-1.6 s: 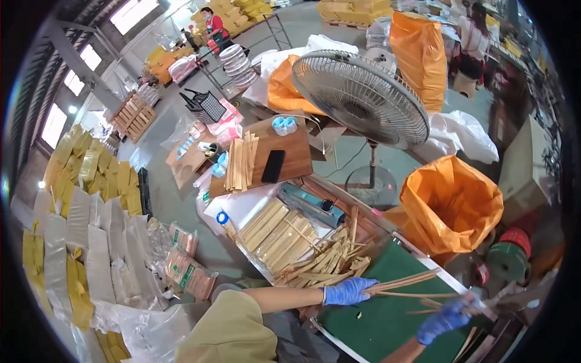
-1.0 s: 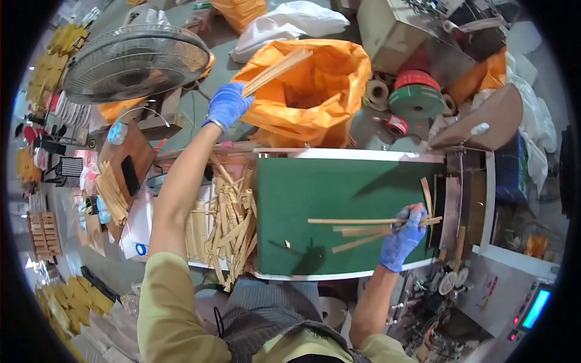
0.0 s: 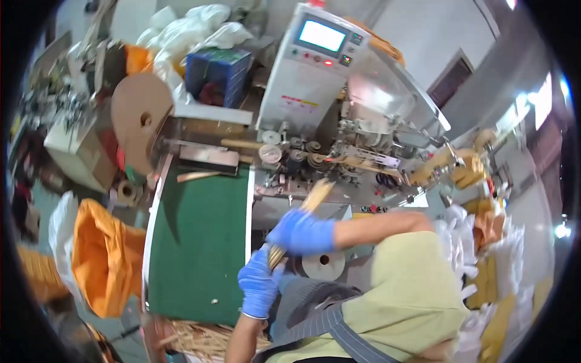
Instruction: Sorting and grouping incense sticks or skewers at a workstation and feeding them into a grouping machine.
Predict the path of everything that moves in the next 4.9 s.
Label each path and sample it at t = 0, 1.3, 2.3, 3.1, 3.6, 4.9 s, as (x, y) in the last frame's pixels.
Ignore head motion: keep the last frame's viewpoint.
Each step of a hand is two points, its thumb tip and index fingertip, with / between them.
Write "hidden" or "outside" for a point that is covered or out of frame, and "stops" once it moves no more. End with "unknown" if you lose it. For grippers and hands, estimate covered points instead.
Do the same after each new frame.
tangled bunch of brown paper wrappers: hidden (221, 325) (165, 342) outside outside (217, 360)
left hand: (279, 264)/(261, 247) (219, 342)/(212, 352) (190, 355)/outside outside/(247, 361) outside/(228, 361) (226, 360)/(223, 360)
right hand: (292, 232)/(291, 228) (263, 249)/(250, 243) (172, 349)/(165, 347) (198, 354)/(206, 361) (240, 356)/(248, 357) (180, 349)/(177, 346)

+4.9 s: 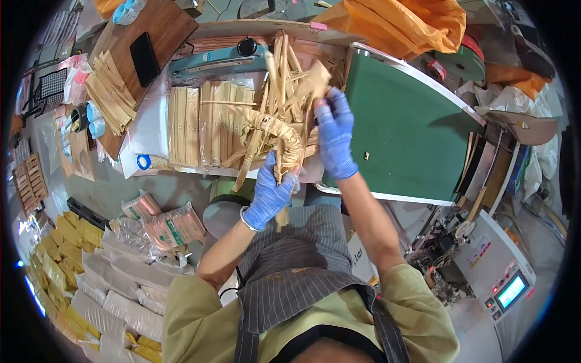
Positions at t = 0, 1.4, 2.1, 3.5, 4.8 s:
tangled bunch of brown paper wrappers: (281, 141) (282, 157) (219, 158) (207, 141) (219, 149)
bundle of bare bamboo sticks: hidden (317, 115) (366, 58) (340, 146) (239, 152)
left hand: (299, 169)/(295, 161) (274, 192)/(268, 177) (224, 170)/(227, 171) (224, 143)/(221, 141) (219, 164)/(225, 157)
right hand: (322, 99)/(323, 91) (318, 114)/(316, 123) (375, 53)/(378, 57) (351, 105)/(338, 113) (234, 155)/(237, 149)

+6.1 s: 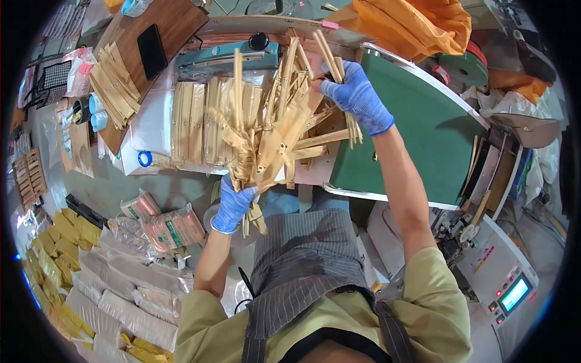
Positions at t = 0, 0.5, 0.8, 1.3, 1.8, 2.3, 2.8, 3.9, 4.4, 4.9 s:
tangled bunch of brown paper wrappers: (250, 159) (265, 164) (282, 168) (220, 167) (219, 161) (271, 110) (304, 129) (277, 117) (292, 137) (272, 136)
bundle of bare bamboo sticks: (339, 86) (309, 164) (368, 130) (331, 103) (356, 54) (374, 113) (342, 145) (390, 80) (371, 128) (403, 120)
left hand: (260, 183)/(255, 167) (275, 188)/(276, 172) (287, 196)/(282, 177) (229, 187)/(227, 178) (234, 173)/(234, 173) (276, 119)/(284, 129) (309, 153)/(310, 150) (289, 144)/(284, 130) (302, 159)/(299, 146) (275, 162)/(262, 145)
right hand: (316, 84)/(326, 85) (290, 170)/(288, 155) (355, 112)/(355, 113) (325, 78)/(329, 84) (348, 50)/(347, 52) (392, 67)/(380, 71) (333, 116)/(335, 120) (361, 75)/(366, 72) (350, 118)/(352, 116) (408, 96)/(408, 95)

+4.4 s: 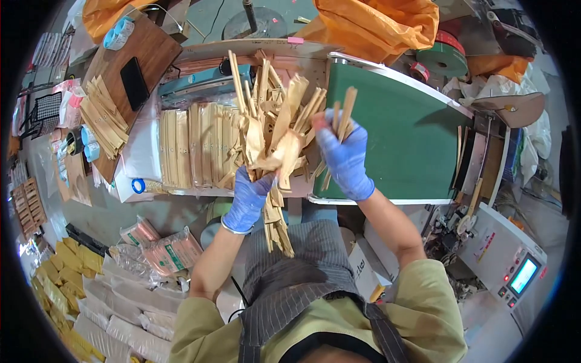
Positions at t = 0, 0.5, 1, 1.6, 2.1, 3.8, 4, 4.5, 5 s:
tangled bunch of brown paper wrappers: (268, 154) (250, 155) (228, 173) (288, 146) (221, 166) (247, 162) (240, 147) (232, 177) (220, 151)
bundle of bare bamboo sticks: (336, 136) (371, 124) (298, 180) (347, 159) (310, 122) (289, 126) (277, 148) (356, 93) (357, 106)
left hand: (279, 174)/(275, 162) (255, 179)/(241, 165) (241, 210)/(251, 196) (297, 168)/(296, 159) (232, 177)/(231, 173) (251, 183)/(241, 170) (257, 181)/(252, 168) (242, 197)/(234, 178) (229, 181)/(245, 159)
right hand: (314, 130)/(316, 127) (373, 99)/(373, 97) (278, 187)/(275, 179) (348, 134)/(345, 139) (303, 95)/(301, 99) (290, 114)/(289, 106) (276, 154)/(272, 141) (351, 67)/(347, 75) (359, 73)/(351, 80)

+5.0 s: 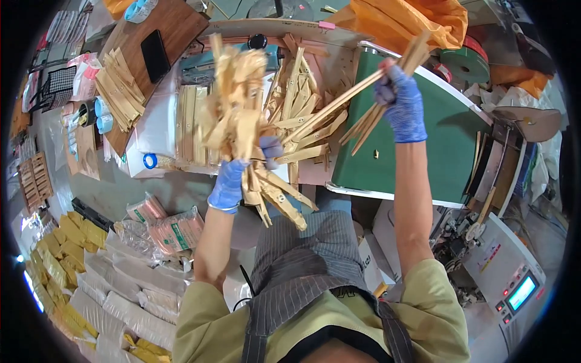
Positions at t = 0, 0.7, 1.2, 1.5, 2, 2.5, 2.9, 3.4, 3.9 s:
tangled bunch of brown paper wrappers: (243, 127) (246, 124) (296, 167) (219, 172) (215, 157) (268, 134) (254, 131) (276, 136) (285, 135)
bundle of bare bamboo sticks: (389, 95) (331, 146) (307, 134) (297, 129) (341, 74) (358, 79) (355, 74) (338, 102) (378, 112)
left hand: (251, 158)/(268, 138) (253, 133)/(265, 127) (277, 189)/(274, 164) (236, 188)/(230, 179) (236, 164)/(237, 154) (272, 166)/(263, 147) (267, 161)/(259, 147) (277, 167)/(276, 155) (291, 167)/(290, 154)
right hand: (393, 63)/(384, 68) (325, 166)/(324, 154) (323, 197)/(322, 189) (288, 103)/(291, 108) (325, 52)/(329, 56) (334, 82)/(333, 83) (354, 82)/(354, 69) (342, 112)/(340, 102) (386, 89)/(354, 92)

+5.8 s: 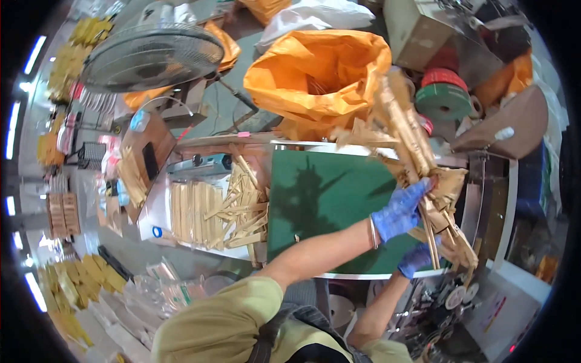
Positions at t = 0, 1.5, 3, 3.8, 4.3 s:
bundle of bare bamboo sticks: (428, 238) (372, 220) (325, 204) (345, 205) (378, 218)
sticks in a brown paper sleeve: hidden (227, 207) (256, 229) (286, 178) (260, 110)
left hand: (426, 174)/(433, 168) (249, 211)/(247, 204) (233, 240)/(233, 243) (266, 199)/(274, 207) (257, 68)/(266, 64)
right hand: (431, 235)/(433, 230) (376, 208)/(373, 206) (327, 176)/(325, 177) (362, 173)/(353, 172) (387, 197)/(380, 197)

